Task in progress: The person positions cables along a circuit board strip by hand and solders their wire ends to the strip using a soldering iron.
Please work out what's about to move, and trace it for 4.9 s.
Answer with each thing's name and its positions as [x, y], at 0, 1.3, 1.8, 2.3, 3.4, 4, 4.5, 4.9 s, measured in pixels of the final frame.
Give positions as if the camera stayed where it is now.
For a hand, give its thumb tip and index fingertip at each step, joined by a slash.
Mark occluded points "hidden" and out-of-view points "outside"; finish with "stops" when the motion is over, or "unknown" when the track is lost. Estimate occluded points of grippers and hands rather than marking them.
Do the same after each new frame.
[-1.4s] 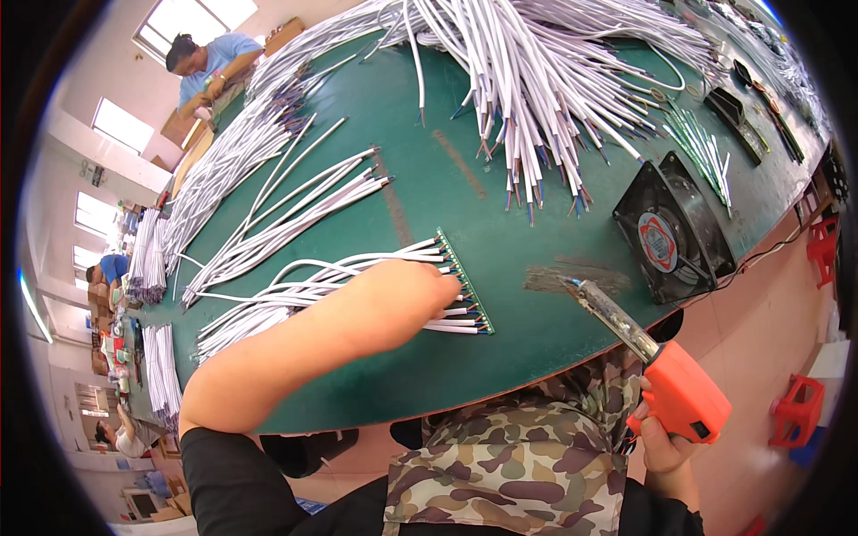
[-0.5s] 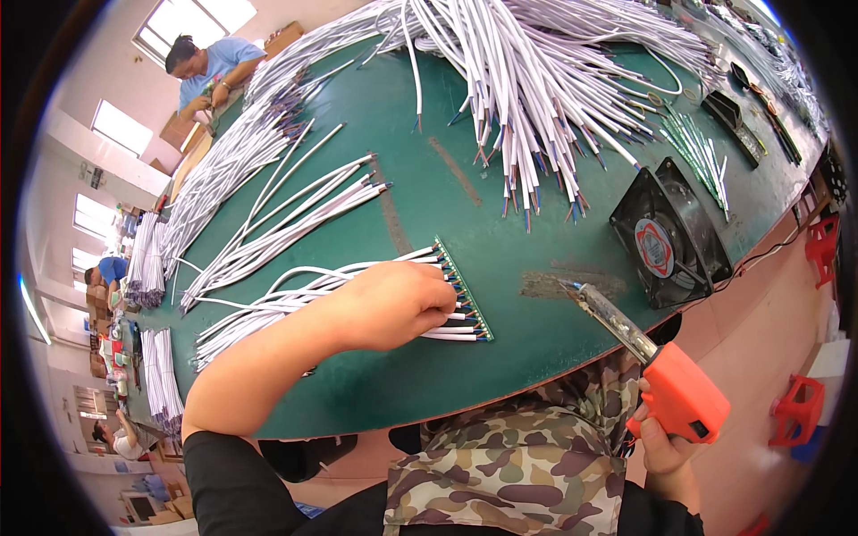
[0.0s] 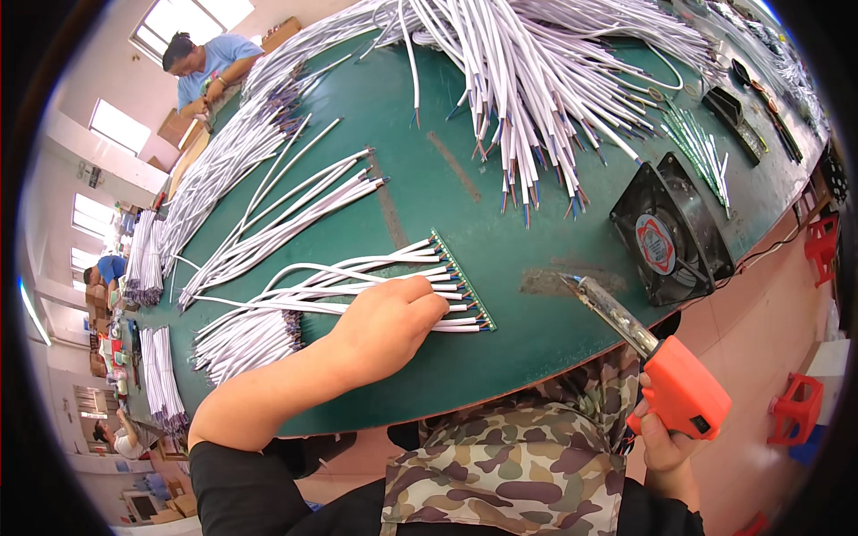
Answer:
orange soldering gun: [674, 375] [671, 378] [678, 381] [807, 198] [767, 166] [774, 165] stops
green circuit board strip with white cables attached: [395, 279] [393, 270] [396, 267] [377, 284] [383, 272] [317, 231] [264, 168] [226, 276]
left hand: [432, 321]/[438, 311] [427, 317]/[443, 308] [440, 323]/[454, 311] [308, 325]/[313, 261] [320, 290]/[342, 264] [299, 263]/[315, 229] [228, 252]/[228, 229] [114, 317]/[119, 288]
right hand: [646, 417]/[650, 395] [641, 426]/[650, 385] [646, 430]/[656, 391] [811, 200]/[804, 194] [778, 180]/[777, 186] [339, 224]/[300, 192] [306, 121]/[305, 118] [272, 330]/[282, 306]

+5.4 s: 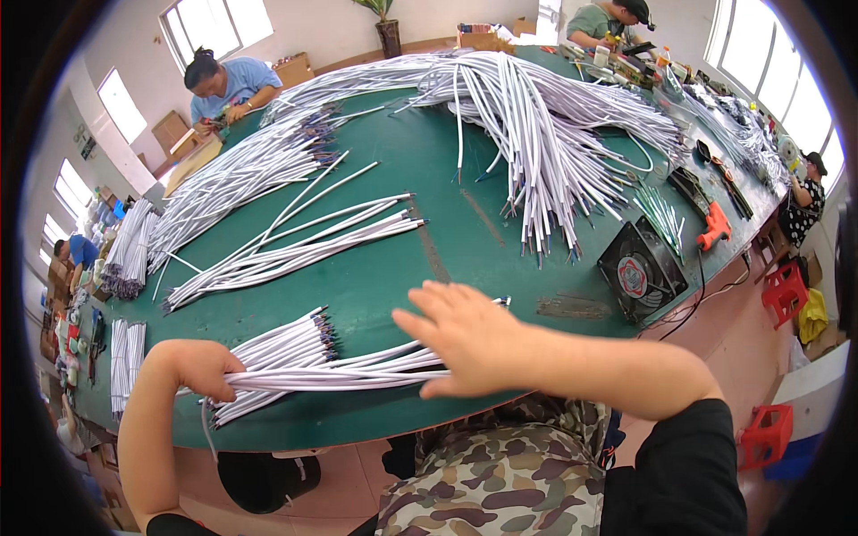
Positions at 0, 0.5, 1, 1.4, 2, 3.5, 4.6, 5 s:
orange soldering gun: [715, 220] [715, 220] [715, 220] [715, 220] [715, 220] [715, 220] [738, 353] [685, 379]
green circuit board strip with white cables attached: [382, 367] [386, 342] [394, 349] [396, 353] [413, 361] [418, 360] [427, 338] [430, 332]
left hand: [232, 402]/[236, 393] [298, 341]/[313, 301] [459, 318]/[483, 289] [451, 319]/[469, 284] [444, 330]/[453, 289] [453, 365]/[445, 297] [460, 378]/[481, 364] [460, 376]/[485, 364]
right hand: [429, 386]/[400, 310] [433, 358]/[419, 330] [458, 371]/[444, 347] [474, 373]/[451, 353] [499, 366]/[484, 349] [732, 240]/[729, 243] [773, 340]/[766, 312] [667, 422]/[649, 399]

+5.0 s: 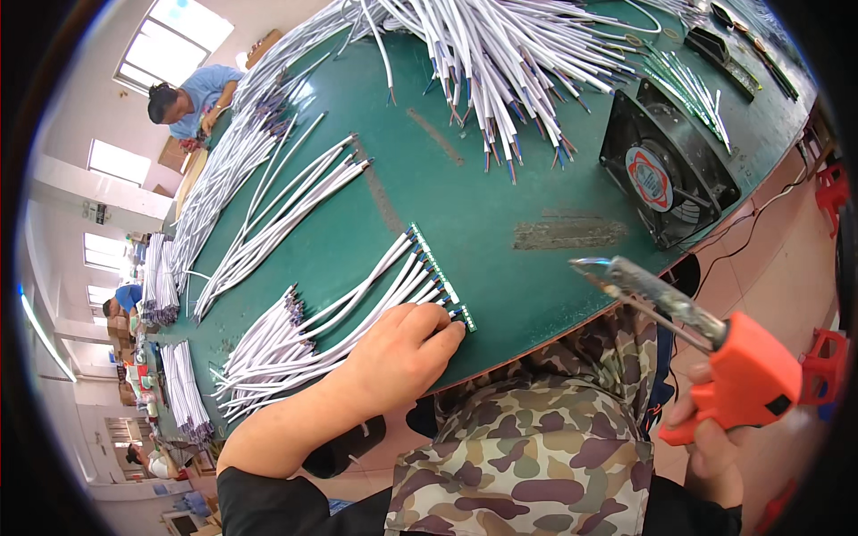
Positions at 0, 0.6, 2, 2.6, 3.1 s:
orange soldering gun: [741, 362] [616, 381] [592, 379] [611, 373] [617, 365]
green circuit board strip with white cables attached: [385, 301] [395, 295] hidden [396, 288] [396, 290]
right hand: [707, 424]/[693, 370] [606, 430]/[604, 409] [589, 433]/[595, 379] [607, 429]/[603, 391] [610, 423]/[607, 394]

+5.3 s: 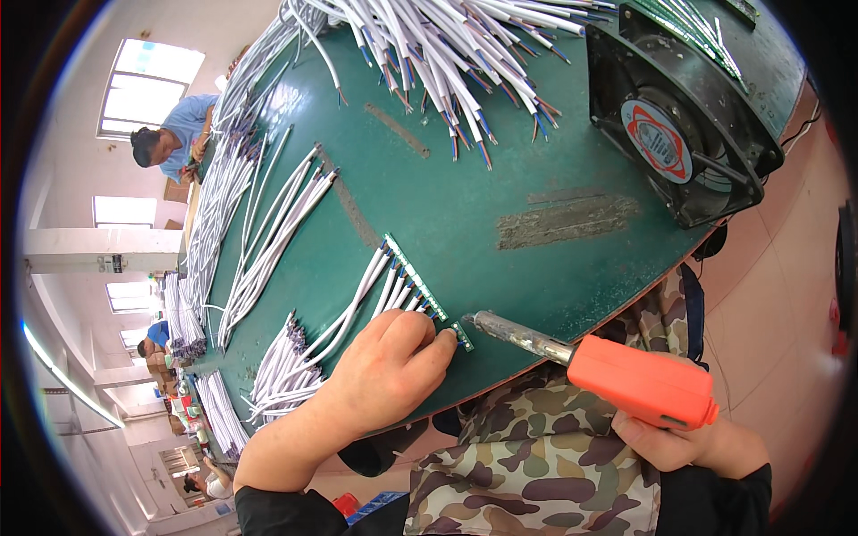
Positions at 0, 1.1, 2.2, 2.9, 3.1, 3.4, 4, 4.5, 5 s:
orange soldering gun: [617, 373] [618, 358] [591, 357] [589, 351] [599, 344] [619, 335] [620, 334] [614, 341] [589, 347]
right hand: [612, 433]/[616, 373] [614, 422]/[614, 370] [598, 425]/[587, 381] [597, 421]/[594, 382] [607, 417]/[598, 373] [620, 413]/[607, 362] [625, 406]/[610, 360] [613, 419]/[605, 378] [597, 419]/[586, 371]

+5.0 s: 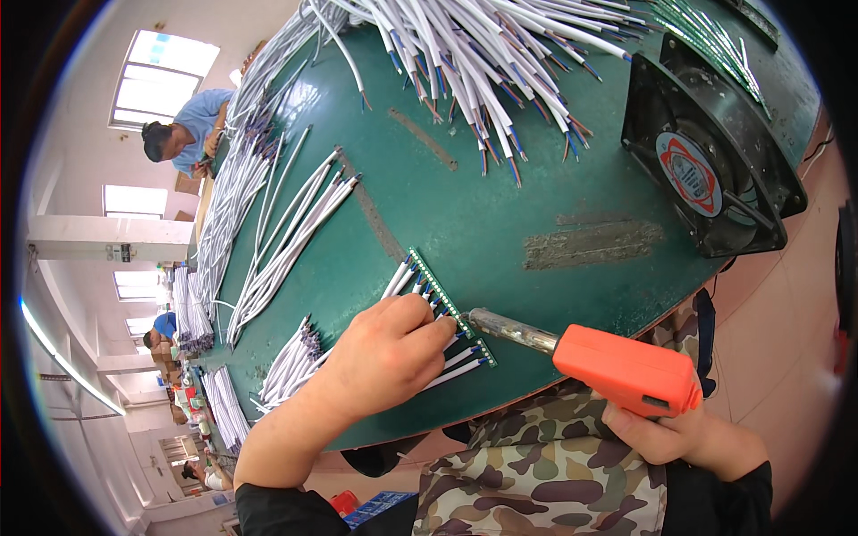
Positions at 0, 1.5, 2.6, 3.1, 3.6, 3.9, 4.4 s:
orange soldering gun: [603, 362] [617, 352] [630, 347] [614, 352] [601, 356] [596, 357] [591, 357]
left hand: [433, 347]/[451, 326] [429, 338]/[450, 329] [422, 335]/[437, 316] [427, 332]/[448, 315] stops
right hand: [606, 431]/[598, 385] [616, 426]/[611, 385] [628, 418]/[622, 373] [614, 420]/[607, 379] [604, 423]/[598, 385] [599, 428]/[593, 384] [595, 427]/[593, 383]

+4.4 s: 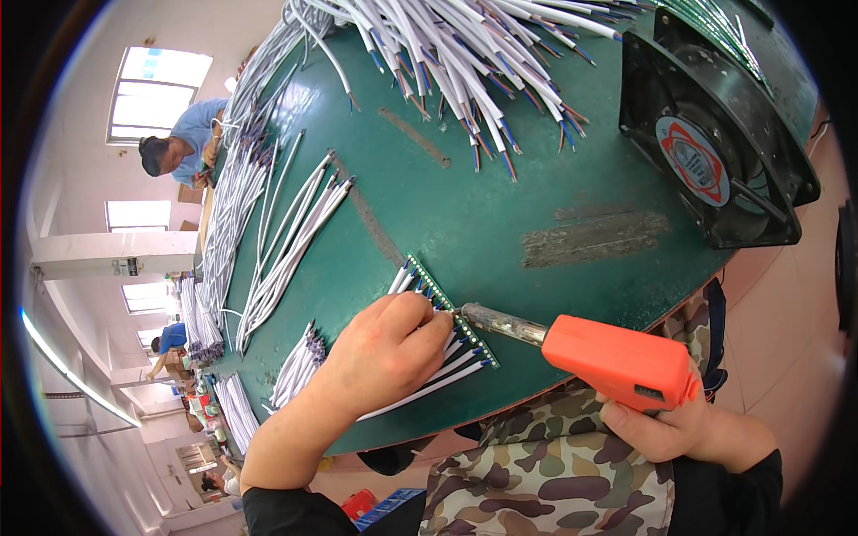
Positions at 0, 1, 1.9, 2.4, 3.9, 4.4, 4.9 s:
orange soldering gun: [595, 354] [598, 350] [615, 346] [644, 336] [600, 351] [592, 359] [585, 362]
left hand: [433, 343]/[448, 320] [437, 343]/[449, 321] [436, 342]/[449, 319] [421, 337]/[429, 322] [430, 330]/[442, 310] stops
right hand: [601, 425]/[598, 380] [604, 421]/[601, 381] [610, 422]/[610, 383] [640, 409]/[627, 363] [597, 415]/[586, 355] [590, 417]/[587, 349] [586, 417]/[587, 347]

